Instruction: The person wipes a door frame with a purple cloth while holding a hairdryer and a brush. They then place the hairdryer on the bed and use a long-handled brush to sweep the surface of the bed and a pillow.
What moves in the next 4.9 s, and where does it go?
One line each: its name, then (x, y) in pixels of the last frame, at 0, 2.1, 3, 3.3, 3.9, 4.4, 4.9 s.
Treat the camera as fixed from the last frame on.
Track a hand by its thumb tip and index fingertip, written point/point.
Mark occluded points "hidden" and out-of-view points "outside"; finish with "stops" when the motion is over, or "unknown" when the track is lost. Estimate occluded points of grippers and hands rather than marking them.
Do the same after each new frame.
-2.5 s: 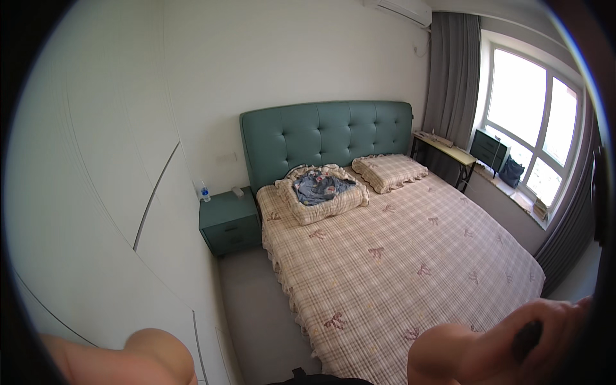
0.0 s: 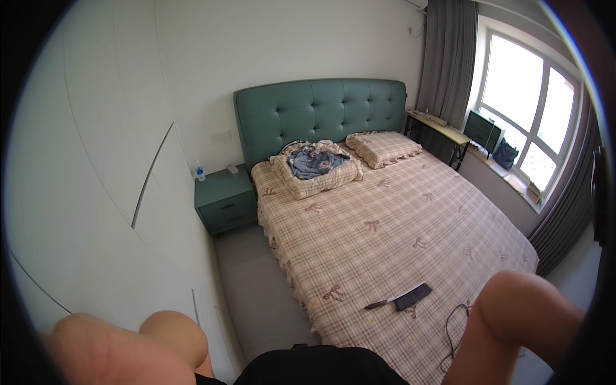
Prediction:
long-handled bed brush: (404, 296) (404, 296) (419, 290) (457, 290) (390, 248) (456, 272) (354, 246)

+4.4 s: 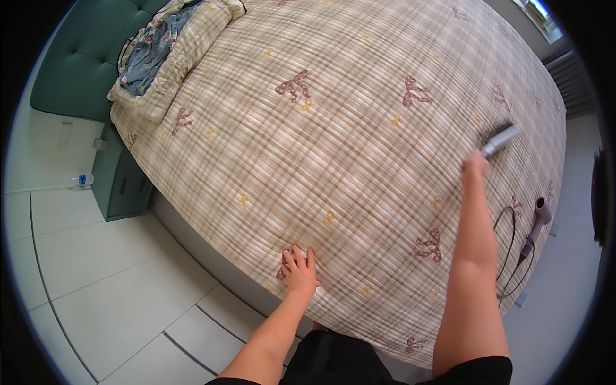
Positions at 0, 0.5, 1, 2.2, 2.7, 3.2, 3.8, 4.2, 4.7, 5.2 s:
long-handled bed brush: (495, 143) (258, 201) (503, 195) (403, 59) (175, 138) (334, 18) (135, 135) (292, 50) (445, 330) (468, 341)
left hand: (319, 284)/(308, 251) (317, 282)/(308, 251) (286, 183)/(257, 149) unknown
right hand: (475, 150)/(472, 154) (322, 222)/(307, 208) (478, 210)/(486, 210) (378, 92)/(397, 85) (239, 168)/(222, 158) (320, 45)/(324, 38) (195, 170)/(177, 157) (298, 96)/(308, 78) (401, 345)/(413, 348) (419, 345)/(429, 349)

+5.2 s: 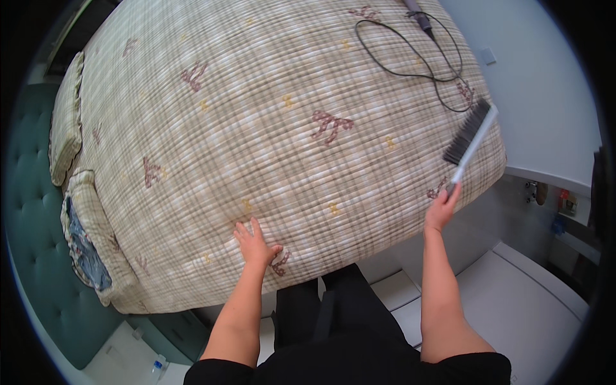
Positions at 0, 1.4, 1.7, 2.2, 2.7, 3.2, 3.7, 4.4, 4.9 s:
long-handled bed brush: (471, 142) (166, 300) (150, 228) (144, 308) (139, 320) (115, 199) (120, 235) (194, 163) (213, 216)
plaid pillow with blue pajamas: (92, 241) (92, 241) (92, 241) (92, 241) (92, 241) (92, 241) (97, 244) (105, 234) (96, 239)
left hand: (280, 248)/(252, 219) (232, 322)/(227, 313) (209, 332)/(210, 327) (174, 345)/(173, 343) (134, 328)/(135, 326) (125, 287)/(137, 286) (107, 283)/(111, 272) (120, 283)/(129, 275) (110, 278)/(116, 271)
right hand: (444, 192)/(457, 184) (200, 304)/(184, 302) (179, 261)/(173, 242) (164, 309)/(154, 304) (151, 315)/(144, 312) (132, 233)/(134, 216) (144, 275)/(138, 261) (199, 213)/(209, 201) (213, 252)/(225, 245)

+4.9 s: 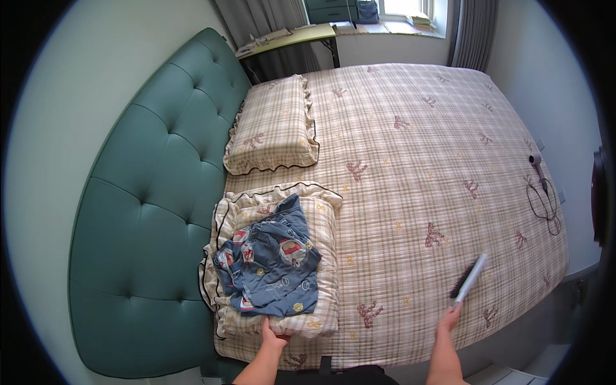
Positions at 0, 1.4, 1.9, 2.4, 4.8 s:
long-handled bed brush: (469, 281) (407, 253) (352, 213) (324, 161) (314, 357)
plaid pillow with blue pajamas: (273, 262) (277, 269) (283, 268) (270, 228) (282, 173)
left hand: (268, 313)/(280, 310) (252, 317)/(256, 320) (239, 287)/(240, 290) (240, 237)/(234, 220) unknown
right hand: (453, 312)/(463, 306) (391, 299)/(396, 301) (341, 252)/(344, 255) (312, 214)/(312, 211) (355, 372)/(355, 370)

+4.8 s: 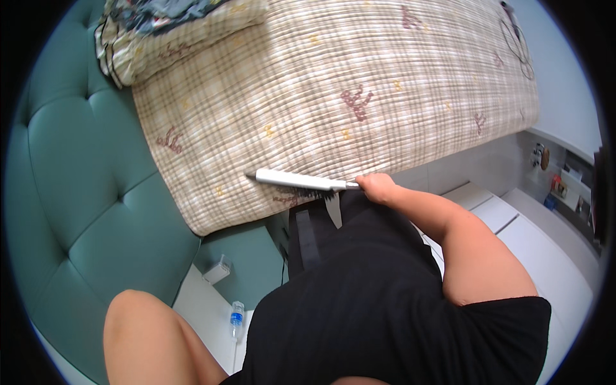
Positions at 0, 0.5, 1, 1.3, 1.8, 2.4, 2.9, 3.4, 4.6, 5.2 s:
long-handled bed brush: (306, 183) (284, 115) (481, 152) (496, 128) (446, 84) (492, 86) (504, 104) (529, 109) (540, 99) (549, 98)
purple corded hairdryer: (509, 13) (509, 13) (509, 13) (509, 13) (509, 13) (509, 13) (509, 13) (509, 13) (509, 13) (534, 43)
right hand: (362, 187)/(360, 184) (320, 159)/(314, 140) (465, 174)/(472, 172) (473, 156)/(481, 153) (459, 132)/(459, 118) (491, 129)/(496, 120) (506, 138)/(508, 129) (527, 138)/(530, 132) (545, 124)/(546, 118) (554, 119)/(554, 114)

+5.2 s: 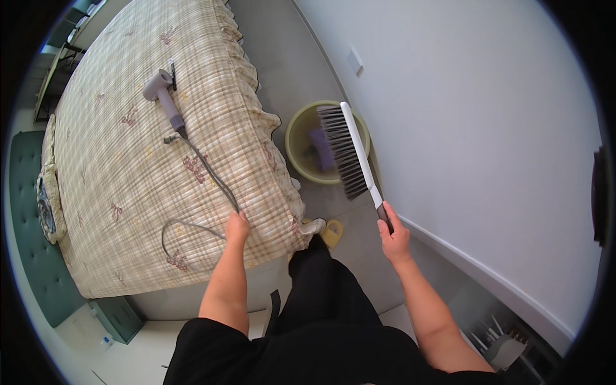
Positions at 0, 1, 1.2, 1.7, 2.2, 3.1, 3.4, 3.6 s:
long-handled bed brush: (355, 159) (340, 91) (317, 84) (275, 80) (278, 101) (255, 85) (229, 138) (219, 72)
purple corded hairdryer: (164, 94) (144, 97) (140, 96) (123, 101) (120, 95) (129, 81) (137, 69) (139, 67)
left hand: (241, 209)/(237, 216) (251, 220)/(251, 221) (243, 215)/(244, 217) (208, 206)/(215, 216) (169, 214)/(179, 225) (169, 174)/(175, 180) (162, 157)/(166, 160) (165, 157)/(168, 161)
right hand: (379, 222)/(386, 203) (385, 153)/(385, 149) (370, 143)/(371, 138) (337, 125)/(338, 119) (335, 129)/(339, 122) (320, 97)/(314, 84) (283, 95)/(260, 105) (273, 50)/(254, 52)

